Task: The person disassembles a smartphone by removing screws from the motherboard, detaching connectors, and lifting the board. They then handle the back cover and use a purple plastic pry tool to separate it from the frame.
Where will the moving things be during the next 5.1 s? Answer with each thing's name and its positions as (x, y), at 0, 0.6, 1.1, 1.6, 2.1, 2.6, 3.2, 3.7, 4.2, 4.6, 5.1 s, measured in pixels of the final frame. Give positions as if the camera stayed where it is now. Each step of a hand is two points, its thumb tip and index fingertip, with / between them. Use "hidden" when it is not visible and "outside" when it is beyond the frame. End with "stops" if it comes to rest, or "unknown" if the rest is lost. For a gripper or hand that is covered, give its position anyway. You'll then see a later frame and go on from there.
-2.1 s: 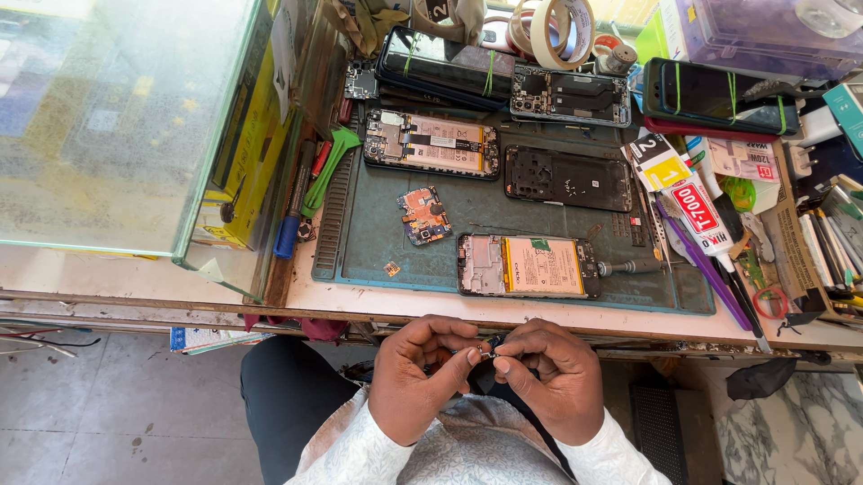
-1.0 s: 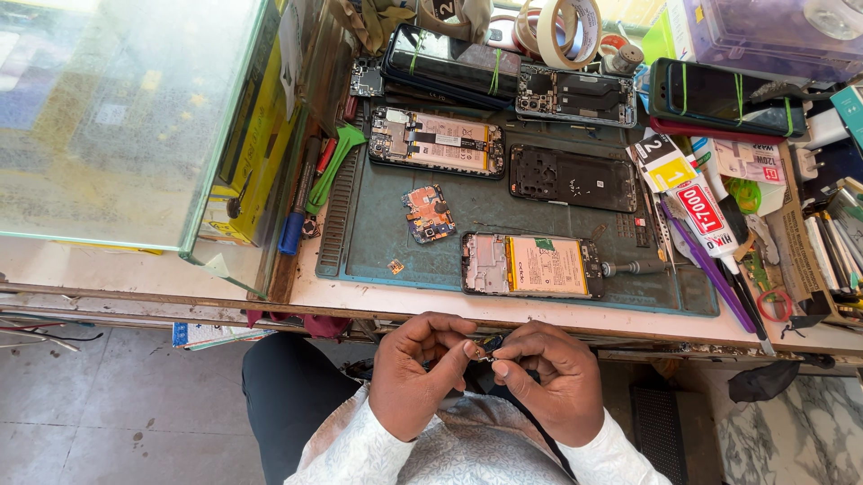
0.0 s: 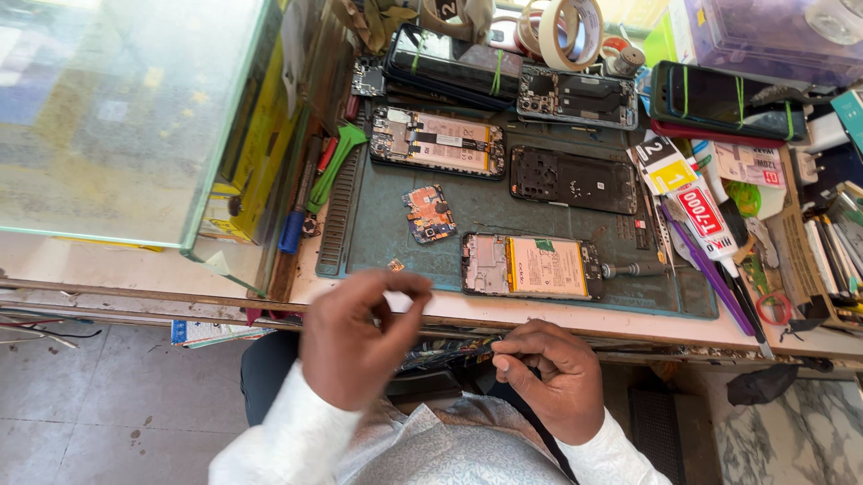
small black camera module: (426, 292) (384, 248) (379, 244) hidden hidden hidden hidden hidden hidden hidden hidden
left hand: (417, 307)/(419, 291) (379, 253)/(378, 220) (370, 247)/(372, 226) (373, 243)/(368, 242) (377, 255)/(369, 253) (378, 257)/(368, 254) (378, 258)/(370, 251) (381, 251)/(379, 245) (440, 258)/(440, 251) (427, 245)/(435, 223) (435, 249)/(419, 172)
right hand: (500, 364)/(497, 349) (503, 366)/(500, 351) (505, 363)/(500, 350) (502, 363)/(497, 350) (504, 360)/(499, 345) (504, 361)/(501, 348) (534, 341)/(518, 331) (570, 310)/(564, 289) (575, 303)/(579, 272) (606, 295)/(607, 271) (614, 287)/(616, 268)

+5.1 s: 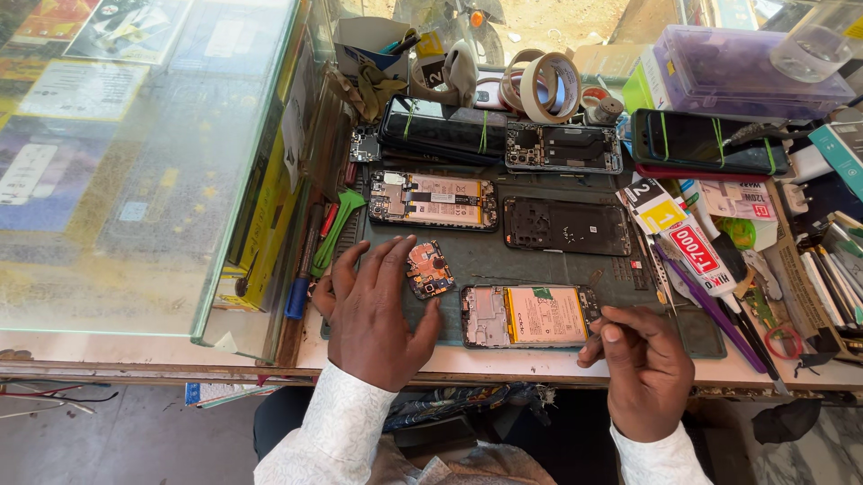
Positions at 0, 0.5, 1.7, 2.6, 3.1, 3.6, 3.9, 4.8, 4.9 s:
left hand: (429, 307)/(407, 237) (431, 302)/(406, 235) (434, 315)/(383, 225) (429, 306)/(387, 221) (435, 308)/(410, 236) (436, 306)/(418, 246) stops
right hand: (607, 332)/(608, 313) (606, 334)/(605, 314) (603, 335)/(602, 315) (629, 328)/(627, 309) (655, 310)/(660, 293) (678, 322)/(682, 306) (712, 325)/(712, 316) (685, 318)/(686, 302) (682, 319)/(683, 303)

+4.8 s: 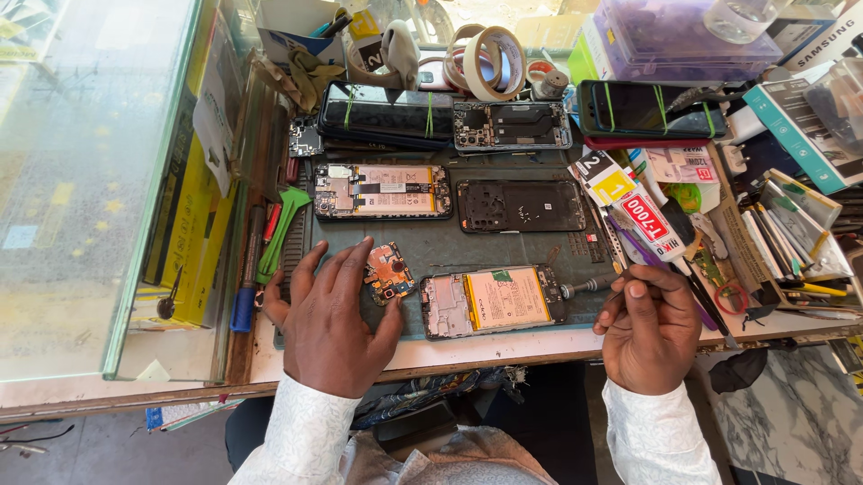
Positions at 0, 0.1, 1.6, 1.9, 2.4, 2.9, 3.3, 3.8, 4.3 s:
right hand: (637, 288)/(638, 272) (634, 289)/(634, 273) (590, 297)/(597, 278) (589, 297)/(598, 278) (590, 297)/(595, 279) stops

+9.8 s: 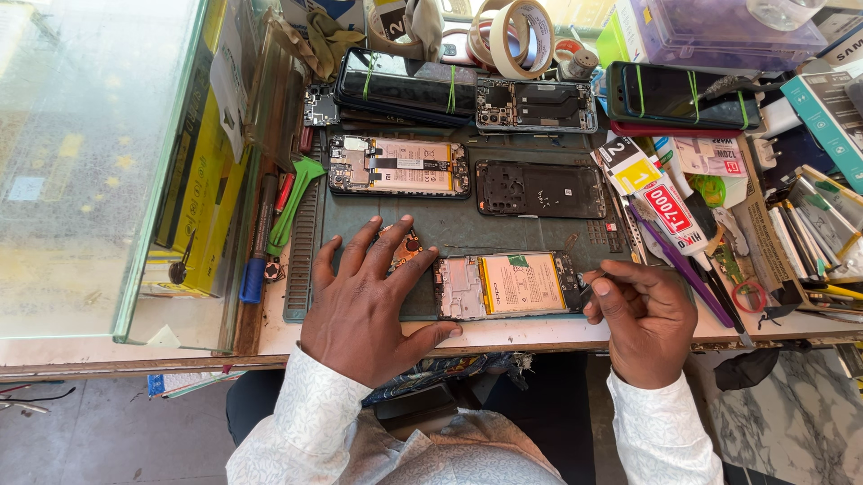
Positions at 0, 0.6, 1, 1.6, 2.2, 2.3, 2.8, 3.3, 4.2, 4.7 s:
right hand: (599, 285)/(610, 268) (580, 301)/(588, 287) (563, 308)/(568, 296) (554, 312)/(557, 299) (560, 309)/(557, 297) (560, 308)/(558, 298) (558, 308)/(555, 299) (559, 310)/(555, 300) (544, 314)/(550, 304) (572, 302)/(577, 290)

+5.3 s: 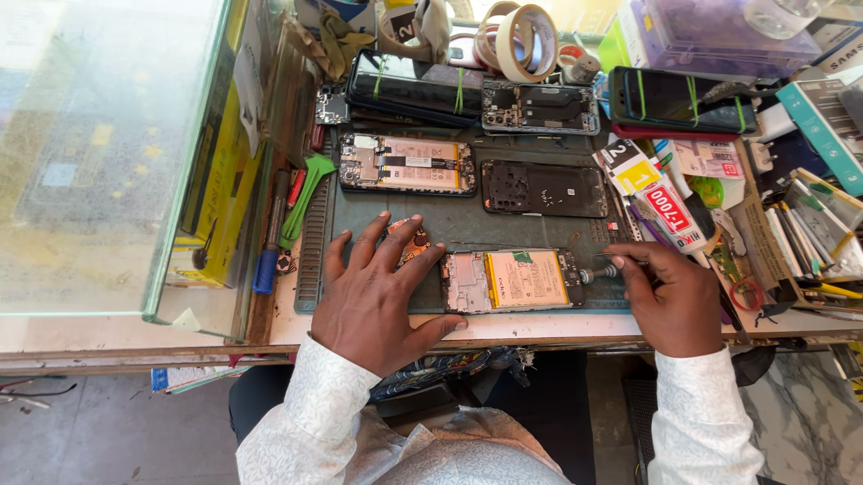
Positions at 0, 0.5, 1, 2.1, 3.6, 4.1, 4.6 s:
left hand: (461, 327)/(440, 243) (458, 329)/(440, 243) (459, 329)/(443, 241) (459, 327)/(443, 241) (398, 279)/(386, 213) (397, 280)/(386, 215) (399, 283)/(393, 218)
right hand: (622, 261)/(614, 246) (674, 262)/(683, 240) (670, 267)/(678, 245) (566, 202)/(565, 187) (515, 215)/(514, 174) (518, 212)/(509, 173) (502, 191)/(548, 190)

